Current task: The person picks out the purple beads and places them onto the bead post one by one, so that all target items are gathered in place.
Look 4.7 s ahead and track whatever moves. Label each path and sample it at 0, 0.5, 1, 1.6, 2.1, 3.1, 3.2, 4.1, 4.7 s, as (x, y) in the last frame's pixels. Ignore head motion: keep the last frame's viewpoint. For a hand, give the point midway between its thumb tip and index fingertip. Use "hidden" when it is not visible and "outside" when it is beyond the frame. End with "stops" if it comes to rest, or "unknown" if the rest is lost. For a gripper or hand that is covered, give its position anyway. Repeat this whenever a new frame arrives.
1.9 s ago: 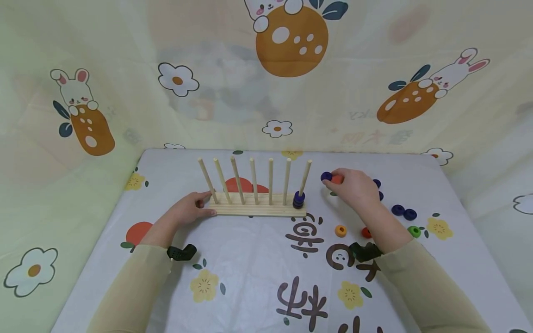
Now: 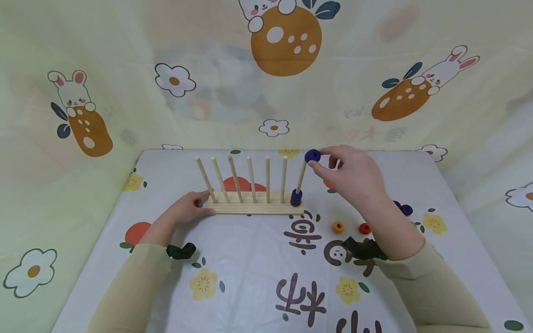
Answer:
purple bead: (312, 156) (308, 156) (305, 159) (306, 160) (298, 191) stops
right hand: (323, 160) (317, 159) (314, 161) (315, 163) (314, 164) (328, 172) (330, 173) (367, 185) (394, 194)

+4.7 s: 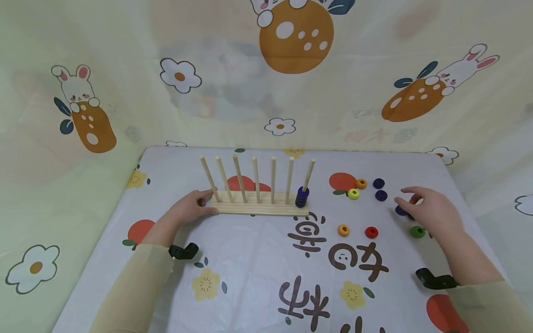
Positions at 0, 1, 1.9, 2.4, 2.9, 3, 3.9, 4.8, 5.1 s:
purple bead: hidden (414, 214) (418, 212) (412, 204) (403, 197) (400, 196) (371, 182) (342, 165) (337, 160)
right hand: (403, 197) (420, 216) (424, 214) (416, 207) (406, 199) (404, 197) (376, 183) (350, 167) (343, 162)

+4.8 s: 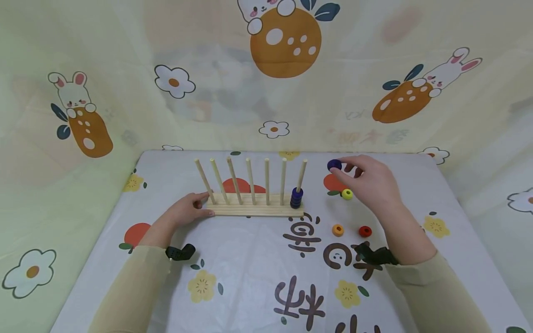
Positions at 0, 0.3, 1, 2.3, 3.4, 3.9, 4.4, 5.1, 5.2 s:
purple bead: (334, 166) (328, 161) (311, 158) (305, 161) (298, 188) stops
right hand: (342, 167) (335, 162) (319, 161) (311, 163) (314, 162) (327, 168) (347, 177) (378, 188) (383, 190)

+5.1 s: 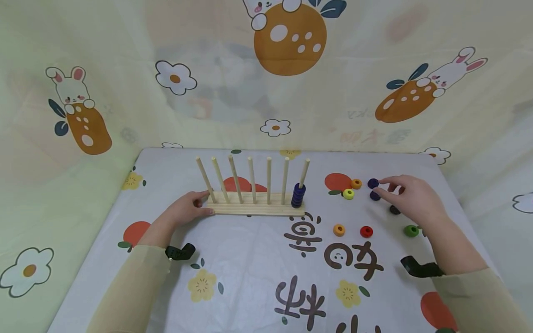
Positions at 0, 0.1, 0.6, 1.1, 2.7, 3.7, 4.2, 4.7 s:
purple bead: (395, 209) (395, 209) (395, 209) (396, 208) (392, 198) (372, 189) (360, 183) (353, 179)
right hand: (381, 188) (385, 190) (400, 204) (403, 209) (396, 201) (376, 190) (366, 185) (358, 181)

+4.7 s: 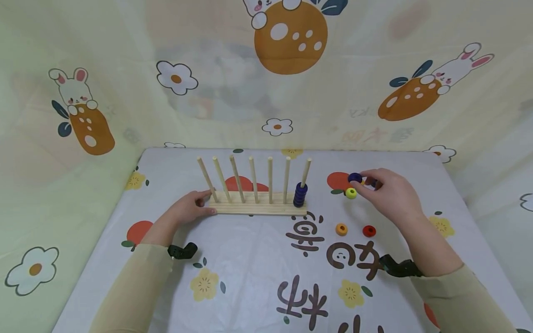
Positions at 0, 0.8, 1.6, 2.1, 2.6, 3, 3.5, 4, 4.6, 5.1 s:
purple bead: (355, 179) (340, 172) (325, 161) (317, 156) (311, 157) (309, 158) (308, 161) (306, 168) (303, 183) (303, 183)
right hand: (360, 180) (347, 174) (332, 162) (325, 157) (320, 161) (317, 161) (316, 163) (316, 163) (318, 163) (333, 166)

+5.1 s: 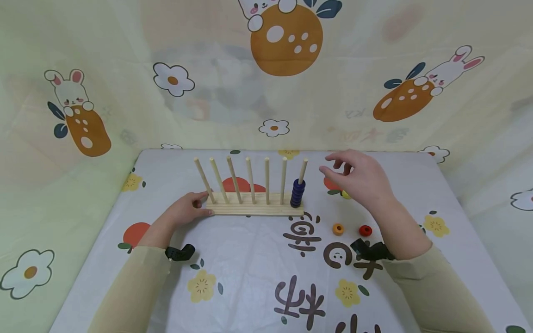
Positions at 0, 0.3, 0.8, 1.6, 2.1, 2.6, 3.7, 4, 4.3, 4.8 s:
purple bead: (376, 193) (376, 193) (376, 193) (376, 193) (372, 193) (371, 193) (364, 187) (361, 184) (356, 180) (347, 174)
right hand: (330, 166) (342, 171) (367, 182) (382, 191) (382, 193) (381, 196) (374, 191) (370, 187) (365, 183) (356, 177)

